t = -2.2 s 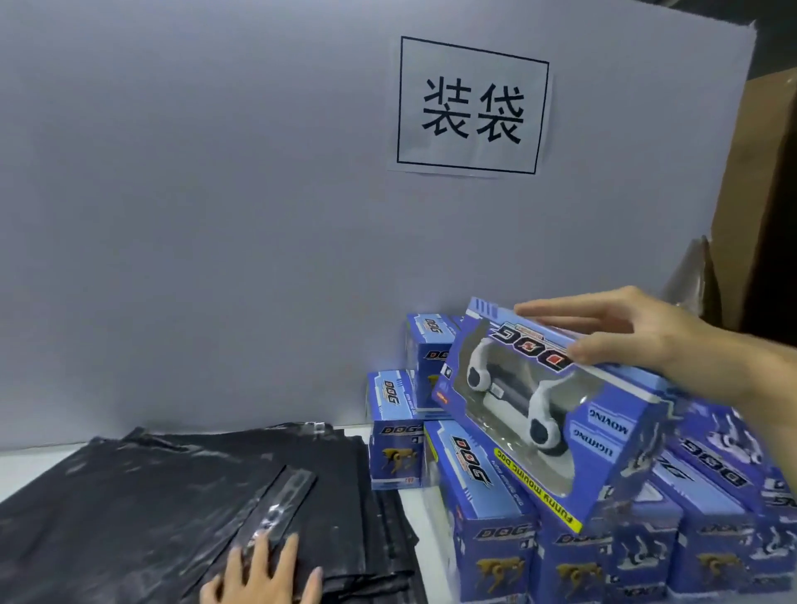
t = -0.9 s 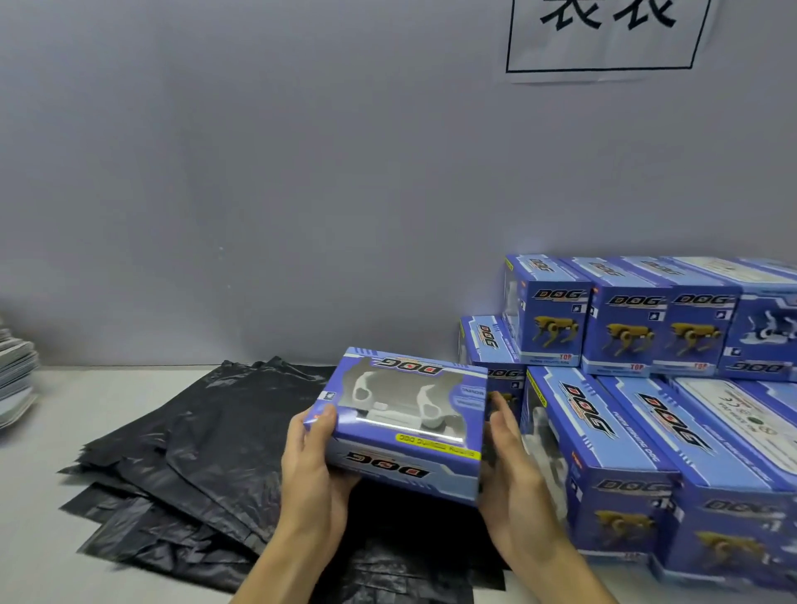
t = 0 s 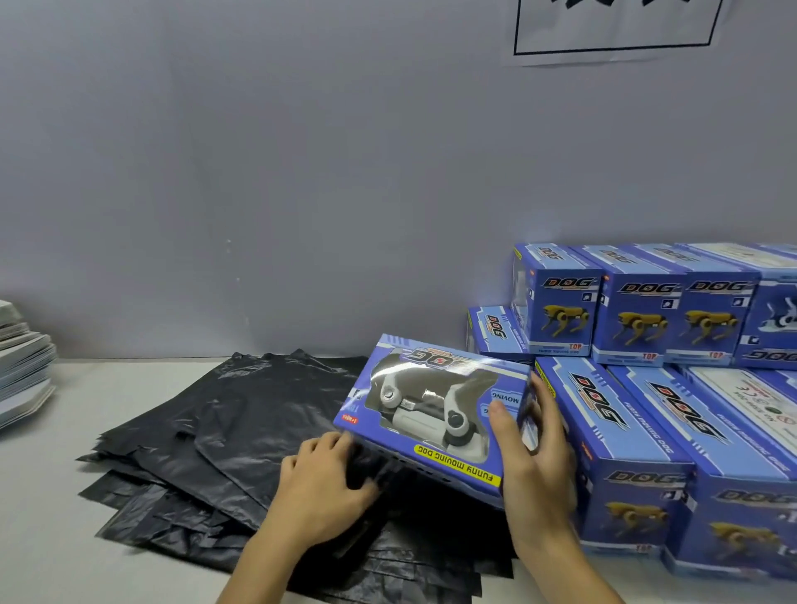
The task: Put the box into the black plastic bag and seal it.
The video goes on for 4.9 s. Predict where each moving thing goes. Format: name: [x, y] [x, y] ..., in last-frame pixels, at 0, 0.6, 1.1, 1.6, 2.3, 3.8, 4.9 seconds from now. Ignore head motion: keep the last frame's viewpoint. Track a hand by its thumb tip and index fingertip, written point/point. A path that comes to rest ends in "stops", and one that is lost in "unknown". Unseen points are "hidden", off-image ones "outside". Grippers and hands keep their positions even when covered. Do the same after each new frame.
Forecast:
blue toy dog box: [436, 417] [450, 415] [454, 414] [455, 419] [420, 494] [437, 445] [450, 454]
black plastic mailer bag: [280, 430] [297, 438] [296, 434] [299, 429] [305, 398] [330, 393] [356, 399]
left hand: [375, 475]/[366, 445] [370, 496]/[370, 462] [369, 480]/[387, 448] [348, 453]/[362, 437] [313, 420]/[320, 421] [357, 415]/[368, 401] [356, 397]/[362, 409]
right hand: [491, 399]/[524, 367] [521, 402]/[520, 386] [524, 402]/[518, 394] [524, 401]/[526, 396] [467, 431]/[449, 456] [463, 417]/[498, 409] [463, 429]/[490, 403]

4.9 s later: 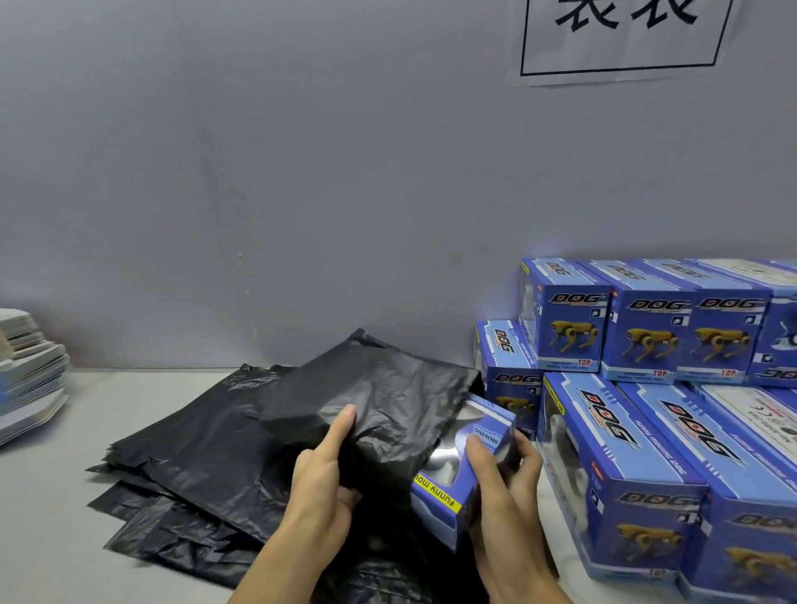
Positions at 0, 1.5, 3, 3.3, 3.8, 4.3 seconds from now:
black plastic mailer bag: [367, 417] [423, 434] [400, 462] [401, 462] [402, 442] [406, 442]
left hand: [364, 412]/[369, 423] [384, 426]/[399, 432] [296, 490]/[351, 503] [310, 525]/[357, 515] [336, 451]/[345, 452] [331, 413]/[346, 421]
right hand: [472, 446]/[498, 420] [452, 473]/[448, 446] [525, 540]/[456, 505] [509, 538]/[452, 509] [490, 448]/[477, 453] [506, 432]/[495, 425]

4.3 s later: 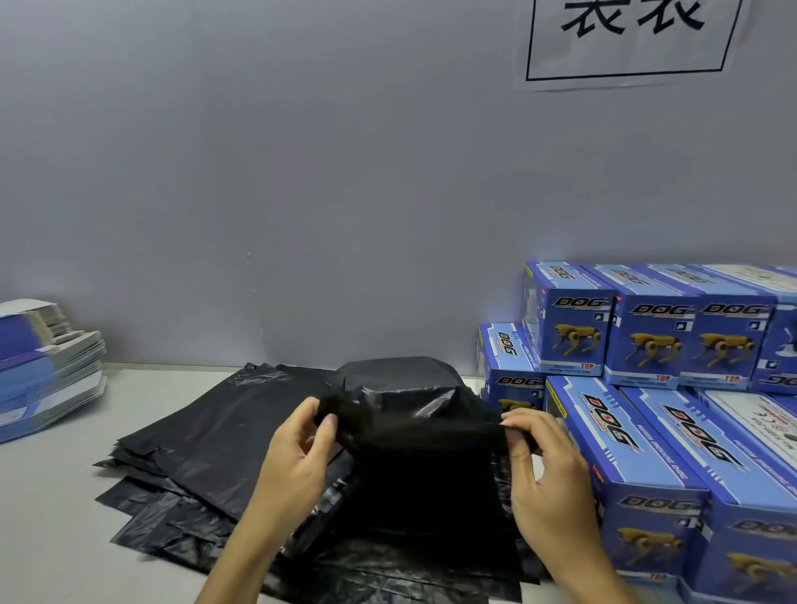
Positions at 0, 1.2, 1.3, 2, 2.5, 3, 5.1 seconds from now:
black plastic mailer bag: [408, 442] [404, 465] [405, 465] [403, 461] [404, 463] [412, 418] hidden
left hand: [334, 413]/[349, 420] [309, 410]/[314, 431] [312, 418]/[314, 439] [340, 441]/[346, 440] [362, 428]/[373, 443] [361, 415]/[370, 418] unknown
right hand: [508, 434]/[497, 426] [496, 433]/[488, 453] [492, 431]/[486, 457] [463, 468]/[464, 459] [446, 455]/[442, 457] [446, 442]/[455, 419] unknown

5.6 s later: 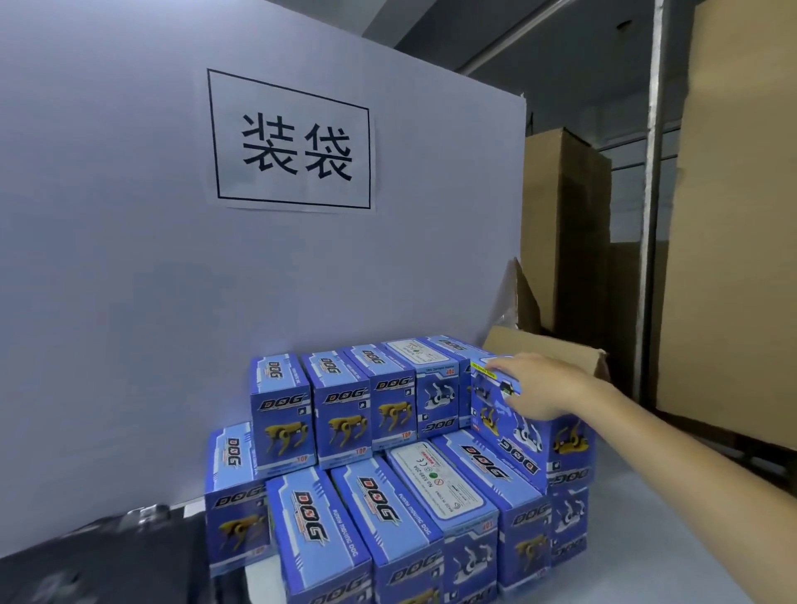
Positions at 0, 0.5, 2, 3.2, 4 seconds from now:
blue toy dog box: [529, 423] [338, 419] [151, 583] outside outside
black plastic mailer bag: [62, 575] [62, 575] [62, 575] outside outside
right hand: [506, 397]/[482, 361] [325, 389]/[310, 331] [205, 536]/[241, 501] outside [153, 590]/[166, 598]

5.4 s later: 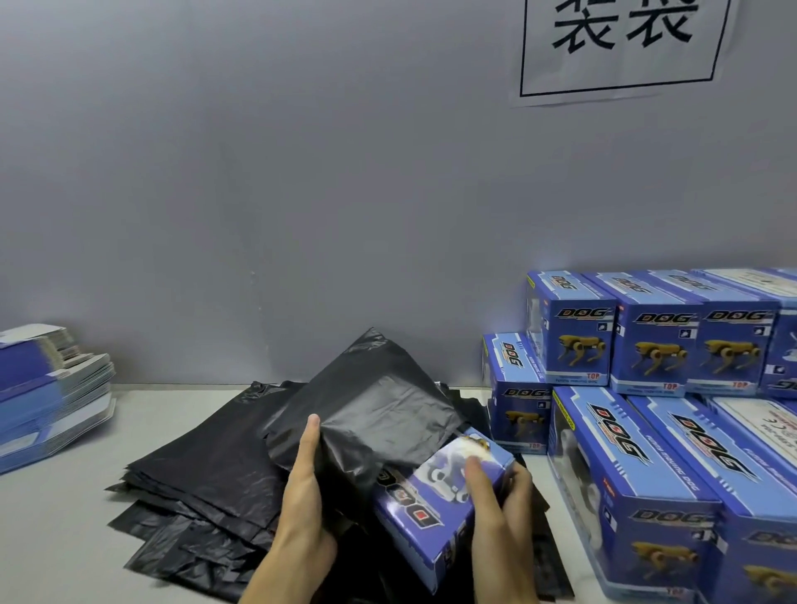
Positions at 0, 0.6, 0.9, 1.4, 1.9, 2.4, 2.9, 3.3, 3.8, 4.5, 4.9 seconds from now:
blue toy dog box: [438, 501] [423, 503] [395, 523] hidden hidden hidden hidden hidden hidden hidden hidden
black plastic mailer bag: [361, 423] [386, 428] [395, 433] [401, 443] [407, 454] [413, 464] [411, 473] [413, 474] [412, 456] [424, 473] [425, 472]
left hand: [331, 415]/[362, 432] [369, 441]/[391, 448] [371, 442]/[394, 450] unknown
right hand: [462, 459]/[474, 453] [420, 468]/[440, 442] [414, 516]/[433, 454] unknown

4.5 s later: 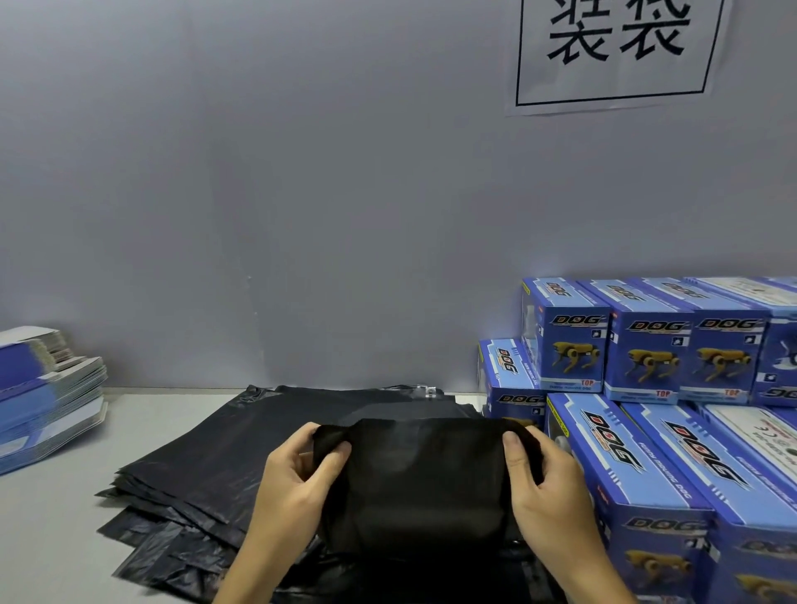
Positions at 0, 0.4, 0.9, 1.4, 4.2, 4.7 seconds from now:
left hand: [350, 443]/[352, 448] [363, 479]/[357, 508] [365, 476]/[353, 450] [380, 452]/[380, 459] unknown
right hand: [505, 434]/[497, 454] [485, 471]/[496, 510] [480, 481]/[485, 467] [471, 470]/[468, 454] unknown

